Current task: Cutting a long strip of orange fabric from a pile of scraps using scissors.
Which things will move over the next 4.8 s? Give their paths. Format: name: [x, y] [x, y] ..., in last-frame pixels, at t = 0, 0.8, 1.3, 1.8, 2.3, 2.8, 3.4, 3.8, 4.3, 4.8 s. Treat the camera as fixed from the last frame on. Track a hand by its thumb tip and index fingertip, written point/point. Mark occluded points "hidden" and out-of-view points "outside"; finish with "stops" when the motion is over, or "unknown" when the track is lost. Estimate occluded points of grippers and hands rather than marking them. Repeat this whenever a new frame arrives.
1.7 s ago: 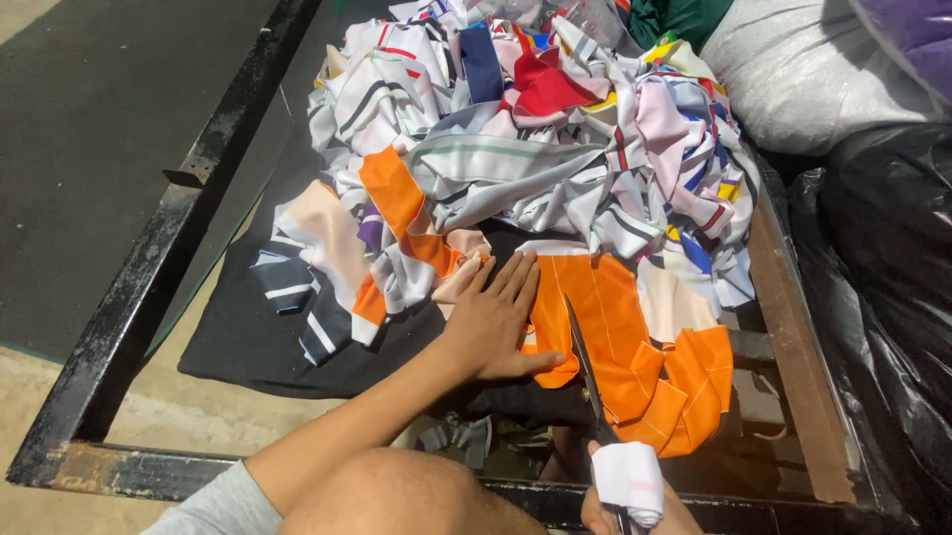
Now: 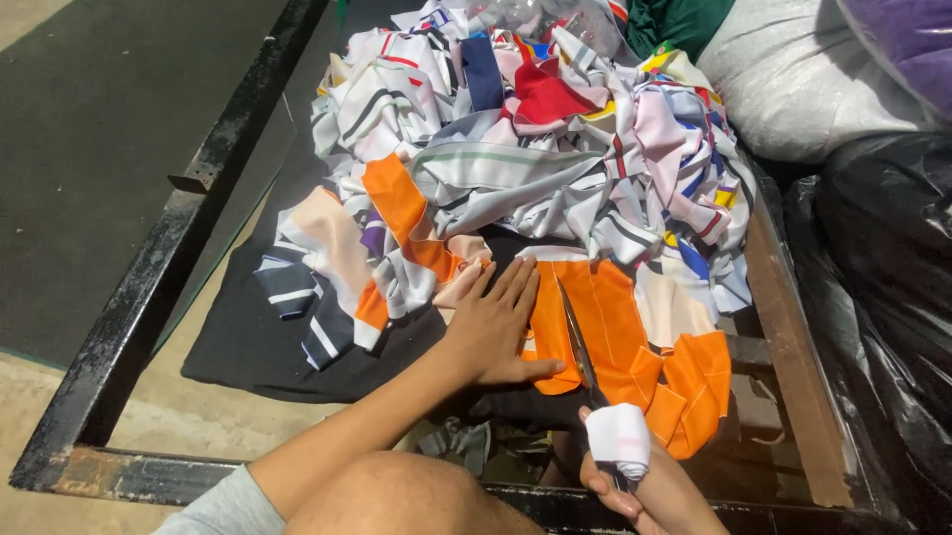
scissors with white-wrapped handle: [593, 389] [589, 377] [588, 369] [583, 363] [580, 358] [577, 355] [575, 341] [573, 339] [574, 346] [589, 393]
right hand: [585, 426]/[555, 423] [593, 417]/[570, 403] [592, 417]/[586, 418] [585, 407]/[577, 419] [579, 398]/[557, 390] [575, 396]/[562, 390] [577, 382]/[563, 383] [573, 376]/[566, 376] [576, 383]/[563, 384] [613, 433]/[575, 477]

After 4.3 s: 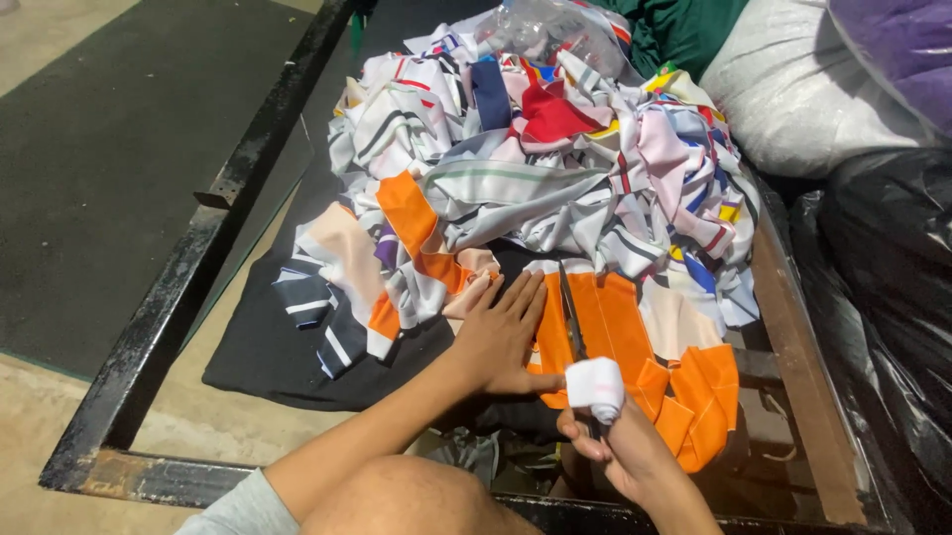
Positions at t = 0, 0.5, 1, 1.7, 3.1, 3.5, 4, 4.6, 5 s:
scissors with white-wrapped handle: [580, 354] [596, 402] [625, 410] [647, 318] [572, 359] [565, 363] [583, 389] [638, 393] [678, 388]
long orange fabric strip: [649, 369] [650, 367] [650, 367] [668, 359] [657, 367] [657, 367] [657, 367] [657, 367] [648, 364]
orange and peach fabric offcut: hidden [513, 325] [522, 328] [519, 330] [511, 328] [510, 329] [512, 328] [504, 305] [460, 301]
left hand: [569, 381]/[544, 282] [571, 379]/[551, 282] [566, 336]/[534, 290] [556, 337]/[551, 286] [558, 358]/[542, 281] [559, 357]/[541, 280] [552, 339]/[538, 277] [492, 293]/[512, 265] [589, 391]/[610, 347]
right hand: [582, 391]/[570, 392] [620, 442]/[582, 485] [697, 450]/[641, 487] [623, 359]/[600, 346] [577, 406]/[561, 404] [565, 416]/[557, 431] [575, 414]/[563, 476] [641, 432]/[619, 437] [676, 440]/[628, 444]

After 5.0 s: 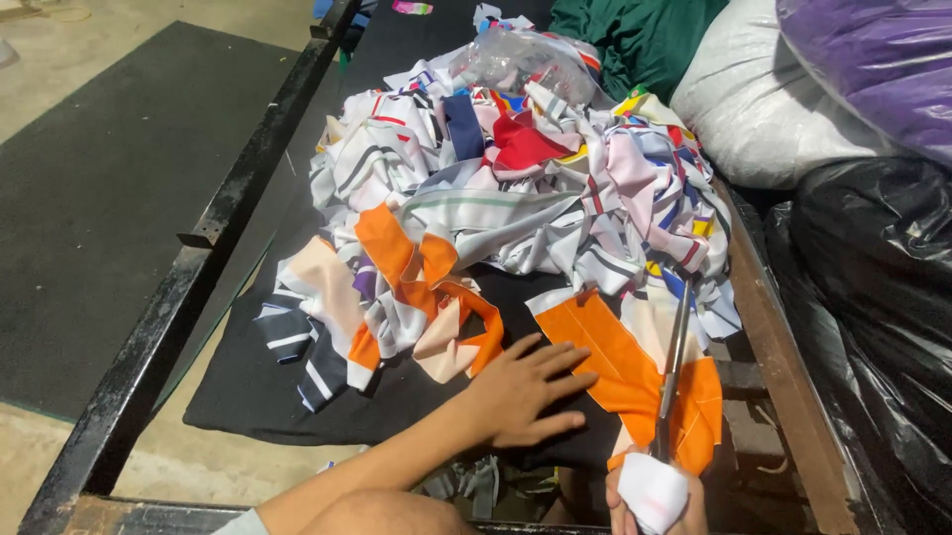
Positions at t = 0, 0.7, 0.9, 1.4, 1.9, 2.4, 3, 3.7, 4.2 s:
scissors with white-wrapped handle: [666, 401] [668, 400] [666, 397] [671, 360] [678, 381] [707, 423] [686, 416] [679, 398] [694, 389]
long orange fabric strip: [632, 379] [594, 376] [582, 352] [577, 309] [581, 327] [577, 344] [574, 343] [572, 355] [580, 345]
left hand: [572, 409]/[593, 364] [574, 389]/[566, 340] [560, 363]/[542, 306] [524, 343]/[527, 293] [597, 363]/[552, 306] [600, 407]/[560, 330] [605, 437]/[592, 352] [596, 449]/[585, 362] [597, 426]/[589, 353]
right hand: [668, 455]/[621, 461] [662, 451]/[621, 464] [652, 451]/[620, 450] [636, 432]/[617, 396] [643, 453]/[616, 411] [658, 496]/[634, 460] [660, 510]/[622, 509] [640, 473]/[656, 480] [639, 464]/[640, 446]

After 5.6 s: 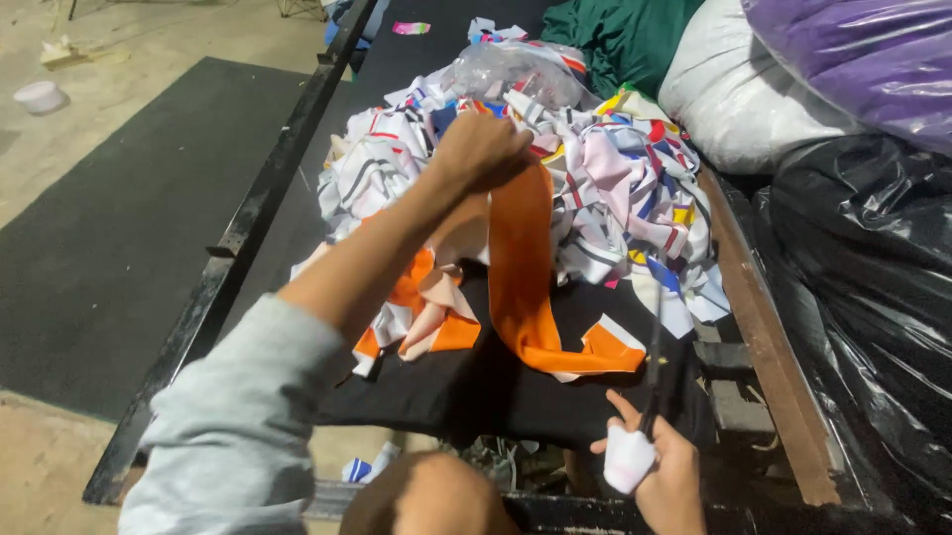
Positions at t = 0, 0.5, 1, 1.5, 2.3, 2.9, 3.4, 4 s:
scissors with white-wrapped handle: [652, 394] [639, 375] [636, 371] [636, 377] [629, 376] [631, 371] [632, 374] [680, 384]
long orange fabric strip: [521, 267] [551, 227] [547, 260] [544, 264] [542, 258] [552, 261] [614, 261] [613, 254]
left hand: [527, 137]/[513, 138] [582, 226]/[605, 196] [568, 400]/[587, 352] [508, 189]/[490, 139] [522, 153]/[520, 132] [599, 166]/[605, 145] [589, 232]/[599, 207] [574, 413]/[590, 356]
right hand: [617, 430]/[616, 432] [603, 423]/[601, 403] [599, 421]/[601, 397] [599, 417]/[610, 422] [583, 430]/[594, 432] [580, 438]/[590, 434] [580, 435]/[599, 440] [618, 426]/[625, 440]

